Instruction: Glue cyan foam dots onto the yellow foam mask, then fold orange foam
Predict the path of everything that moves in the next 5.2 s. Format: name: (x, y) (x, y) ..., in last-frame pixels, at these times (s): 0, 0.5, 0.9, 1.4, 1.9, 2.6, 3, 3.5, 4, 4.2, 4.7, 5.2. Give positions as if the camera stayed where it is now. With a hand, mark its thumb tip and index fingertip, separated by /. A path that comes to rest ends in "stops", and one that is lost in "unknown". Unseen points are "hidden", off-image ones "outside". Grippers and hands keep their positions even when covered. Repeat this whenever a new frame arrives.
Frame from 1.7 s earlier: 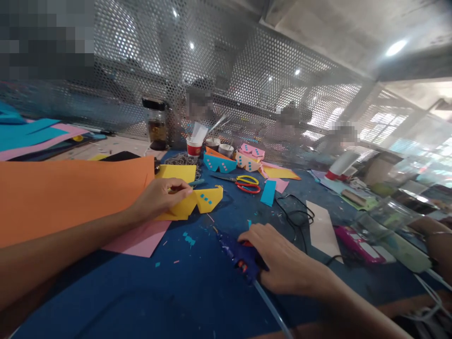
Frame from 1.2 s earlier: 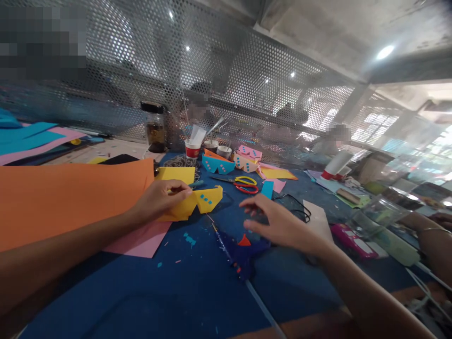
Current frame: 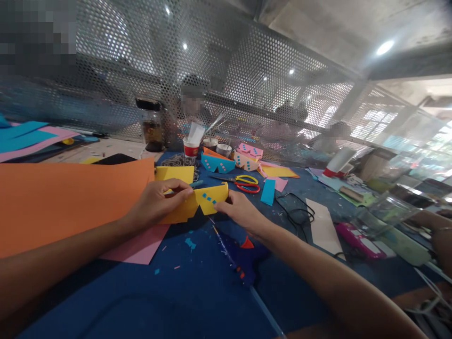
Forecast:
right hand: (214, 207)/(210, 201) (216, 206)/(217, 208) (215, 204)/(212, 201) (212, 207)/(208, 205) (213, 208)/(208, 206) (212, 208)/(209, 202) (216, 202)/(215, 203) (217, 205)/(215, 203) (217, 204)/(215, 203) (217, 203)/(216, 204) (218, 200)/(217, 204) (225, 186)/(223, 184)

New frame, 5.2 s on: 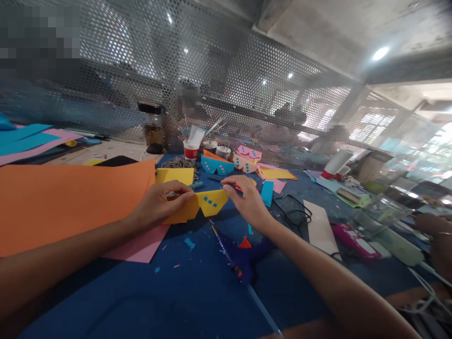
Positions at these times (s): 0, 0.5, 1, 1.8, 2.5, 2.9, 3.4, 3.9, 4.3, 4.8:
blue hot glue gun: (241, 258) (241, 258) (241, 258) (241, 258) (239, 242) (231, 210) (230, 209) (224, 216) (221, 217) (221, 215)
yellow foam mask: (201, 202) (210, 188) (209, 196) (209, 194) (211, 195) (210, 191) (213, 194) (214, 198) stops
left hand: (196, 193)/(193, 199) (184, 178)/(189, 171) (189, 185)/(188, 191) (188, 185)/(187, 190) (189, 185)/(189, 190) (191, 185)/(189, 190) (195, 189)/(192, 193) (196, 191)/(194, 195) stops
right hand: (224, 188)/(222, 185) (232, 183)/(229, 189) (228, 186)/(227, 192) (241, 221)/(235, 221) (259, 251)/(237, 238) (229, 226)/(232, 222) (223, 222)/(228, 222) (219, 228)/(225, 230) (218, 229)/(223, 226) (217, 226)/(222, 223)

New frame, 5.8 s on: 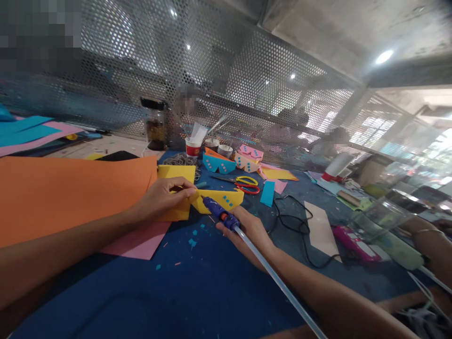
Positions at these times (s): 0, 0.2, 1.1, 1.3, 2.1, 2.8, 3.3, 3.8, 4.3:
blue hot glue gun: (222, 214) (222, 214) (222, 214) (222, 215) (222, 215) (222, 215) (231, 210) (231, 217) (232, 226)
right hand: (220, 226)/(226, 224) (219, 226)/(225, 223) (219, 227)/(226, 224) (220, 227)/(225, 223) (220, 226)/(227, 224) (220, 226)/(224, 223) (221, 225)/(227, 224) (224, 237)/(226, 231) (228, 241)/(237, 238)

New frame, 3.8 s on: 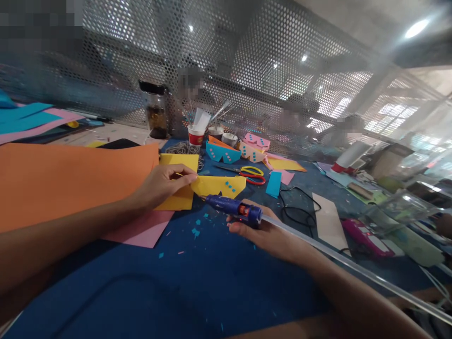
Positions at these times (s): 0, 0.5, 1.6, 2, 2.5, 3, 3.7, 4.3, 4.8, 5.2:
blue hot glue gun: (235, 208) (236, 217) (237, 216) (239, 203) (235, 204) (231, 205) stops
small cyan foam dot: (206, 216) (206, 216) (206, 214) (207, 188) (205, 187) (202, 187) (203, 185) stops
right hand: (227, 228)/(230, 222) (231, 232)/(241, 228) (233, 233)/(241, 228) (230, 219)/(238, 219) (224, 218)/(230, 218) (222, 219)/(230, 220) (222, 218)/(229, 216) (221, 218)/(225, 211) (221, 218)/(223, 209) (222, 217)/(229, 216)

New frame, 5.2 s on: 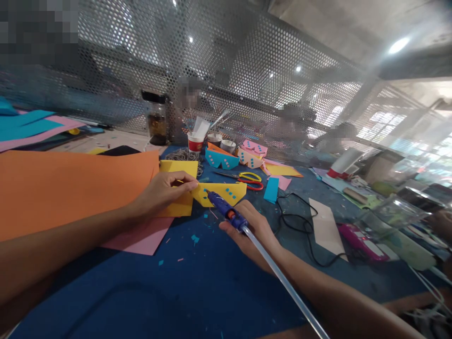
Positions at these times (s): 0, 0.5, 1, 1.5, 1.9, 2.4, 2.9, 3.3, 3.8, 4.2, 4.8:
blue hot glue gun: (228, 211) (231, 210) (230, 210) (231, 206) (228, 208) (226, 208) (226, 207) (223, 215) (225, 225) (225, 224) (227, 220)
small cyan foam dot: (206, 190) (207, 190) (206, 190) (208, 188) (207, 188) (205, 188) (204, 187) (201, 189) (199, 201) (201, 198) (203, 194)
right hand: (222, 223)/(228, 222) (222, 221)/(228, 222) (221, 221)/(227, 223) (220, 217)/(222, 221) (217, 217)/(218, 218) (214, 217)/(215, 217) (214, 217)/(217, 220) (220, 225)/(224, 221) (241, 233)/(226, 222) (244, 223)/(230, 218) (243, 224)/(229, 216)

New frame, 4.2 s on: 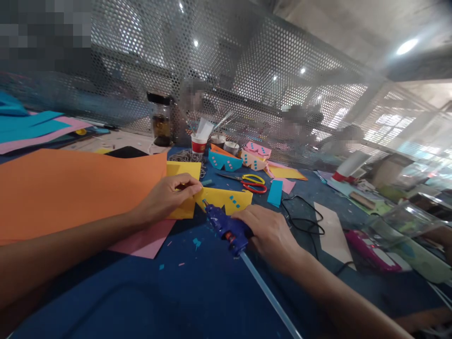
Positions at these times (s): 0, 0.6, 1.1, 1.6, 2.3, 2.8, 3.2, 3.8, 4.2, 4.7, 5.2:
blue hot glue gun: (228, 228) (230, 224) (234, 216) (233, 214) (235, 210) (234, 210) (232, 207) (225, 206) (222, 209) stops
yellow foam mask: (223, 198) (223, 196) (223, 193) (224, 191) (225, 185) (224, 183) (223, 180) (220, 173) stops
small cyan foam dot: (204, 201) (206, 196) (210, 192) (209, 193) (212, 190) (210, 190) (211, 188) (203, 184) stops
left hand: (203, 186)/(201, 192) (204, 186)/(202, 192) (205, 187)/(201, 192) (205, 186)/(201, 190) (204, 185)/(200, 188) (203, 184)/(199, 187) (200, 183)/(197, 185) stops
right hand: (247, 227)/(233, 222) (247, 228)/(232, 219) (237, 230)/(233, 219) (226, 225)/(234, 226) (226, 221)/(231, 227) (224, 220)/(226, 229) (220, 215)/(220, 224) (213, 214)/(213, 222) (210, 219)/(214, 225) (210, 220)/(221, 229) (212, 219)/(222, 225)

